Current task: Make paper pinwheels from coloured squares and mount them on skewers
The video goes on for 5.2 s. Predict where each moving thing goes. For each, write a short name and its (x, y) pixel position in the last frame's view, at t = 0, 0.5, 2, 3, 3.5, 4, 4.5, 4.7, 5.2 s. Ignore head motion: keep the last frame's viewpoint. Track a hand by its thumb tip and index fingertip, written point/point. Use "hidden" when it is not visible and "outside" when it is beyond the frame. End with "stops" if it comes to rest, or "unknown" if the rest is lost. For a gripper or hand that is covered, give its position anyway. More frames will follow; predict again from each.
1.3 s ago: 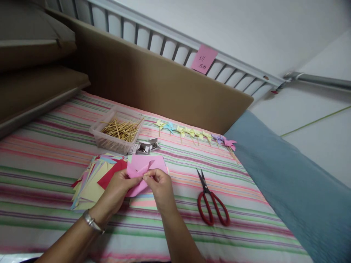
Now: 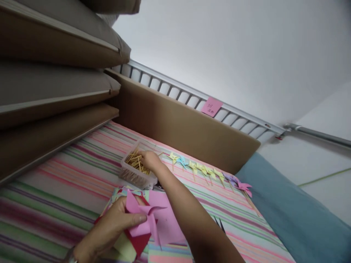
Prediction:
pink paper pinwheel: (145, 216) (142, 211) (181, 231) (180, 231) (180, 231) stops
wooden skewer: hidden (137, 159) (183, 223) (181, 222) stops
left hand: (149, 215)/(150, 212) (144, 210)/(144, 207) (177, 224)/(180, 224) stops
right hand: (141, 158)/(136, 156) (139, 153)/(138, 154) (182, 222)/(181, 225) (180, 226)/(180, 223) (180, 227)/(180, 223) (180, 224)/(181, 223) (180, 224)/(181, 224) (180, 222)/(181, 223) (183, 225)/(182, 223)

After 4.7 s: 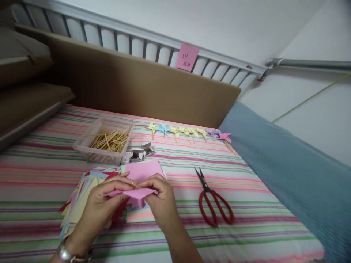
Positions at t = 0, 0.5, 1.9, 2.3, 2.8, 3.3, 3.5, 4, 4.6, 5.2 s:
right hand: (140, 188)/(138, 189) (143, 189)/(139, 188) (145, 191)/(138, 189) (145, 192)/(137, 189) (145, 193)/(137, 190) (144, 194)/(136, 190) (144, 194)/(136, 190) (143, 191)/(135, 186) (140, 191)/(137, 192) (140, 192)/(137, 192)

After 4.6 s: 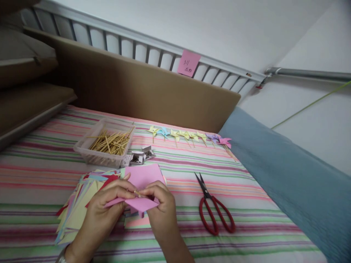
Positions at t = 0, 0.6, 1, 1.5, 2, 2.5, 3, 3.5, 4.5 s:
pink paper pinwheel: (139, 204) (139, 203) (139, 203) (138, 199) (112, 175) (115, 172) (130, 160) (125, 162) (109, 170)
wooden skewer: (140, 195) (140, 195) (140, 194) (139, 191) (143, 185) (142, 183) (147, 176) (142, 179) (136, 185)
left hand: (131, 198)/(136, 200) (131, 197)/(136, 199) (131, 197)/(136, 199) (132, 195)/(135, 197) (114, 175)/(110, 169) (110, 173)/(112, 165) (108, 171)/(109, 165) (102, 170)/(101, 163) (106, 173)/(107, 165)
right hand: (141, 195)/(138, 196) (141, 197)/(138, 197) (141, 197)/(137, 196) (143, 196)/(137, 194) (152, 190)/(148, 191) (153, 189)/(151, 192) (154, 186)/(154, 190) (149, 188)/(150, 192) (146, 191)/(146, 195)

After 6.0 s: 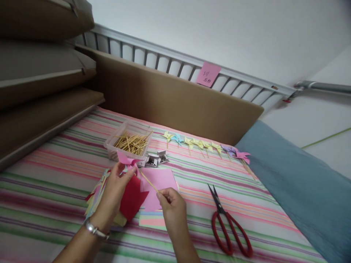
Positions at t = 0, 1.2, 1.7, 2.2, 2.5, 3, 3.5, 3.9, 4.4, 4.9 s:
pink paper pinwheel: (129, 161) (128, 163) (132, 159) (126, 165) (127, 165) (153, 176) (152, 176) (151, 173) (150, 173) (145, 170)
wooden skewer: (149, 181) (147, 180) (146, 185) (142, 185) (143, 185) hidden hidden hidden hidden (154, 187)
left hand: (135, 168)/(131, 161) (130, 167)/(126, 158) (130, 166)/(131, 166) (129, 167)/(128, 165) (131, 169)/(130, 166) (153, 180)/(154, 177) (154, 180)/(154, 178) (151, 178)/(152, 175) (150, 178)/(151, 177) (147, 174)/(148, 172)
right hand: (159, 192)/(158, 197) (157, 192)/(156, 196) (152, 194)/(153, 198) (149, 196)/(150, 199) (150, 193)/(151, 188) (159, 187)/(159, 177) (159, 188)/(158, 177) (157, 191)/(157, 179) (157, 191)/(154, 181) (156, 191)/(152, 185)

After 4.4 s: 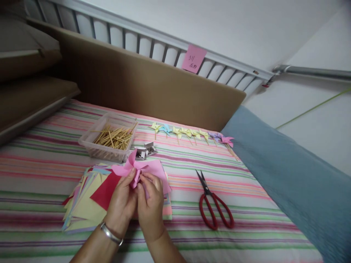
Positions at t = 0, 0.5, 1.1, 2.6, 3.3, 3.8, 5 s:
pink paper pinwheel: (134, 167) (128, 165) (138, 161) (126, 177) (127, 176) (126, 178) (145, 154)
wooden skewer: hidden (139, 180) (147, 174) (143, 182) (143, 183) (142, 184) (149, 171)
left hand: (136, 172)/(135, 171) (131, 168)/(132, 167) (117, 169)/(110, 154) (116, 180)/(118, 176) (114, 175)/(116, 165) (109, 174)/(113, 174) (112, 168)/(111, 157)
right hand: (142, 184)/(138, 175) (141, 185)/(137, 179) (150, 177)/(147, 176) (146, 185)/(143, 186) (146, 185)/(144, 189) (145, 186)/(142, 188) (151, 175)/(149, 177)

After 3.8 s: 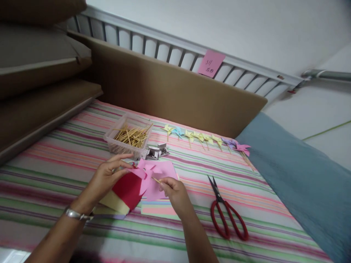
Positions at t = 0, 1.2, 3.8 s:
pink paper pinwheel: (144, 174) (162, 154) (245, 154)
wooden skewer: (158, 181) (166, 170) (243, 168)
left hand: (131, 168)/(134, 169) (134, 163)/(133, 153) unknown
right hand: (161, 183)/(158, 185) (167, 174)/(164, 176) (242, 174)/(242, 174)

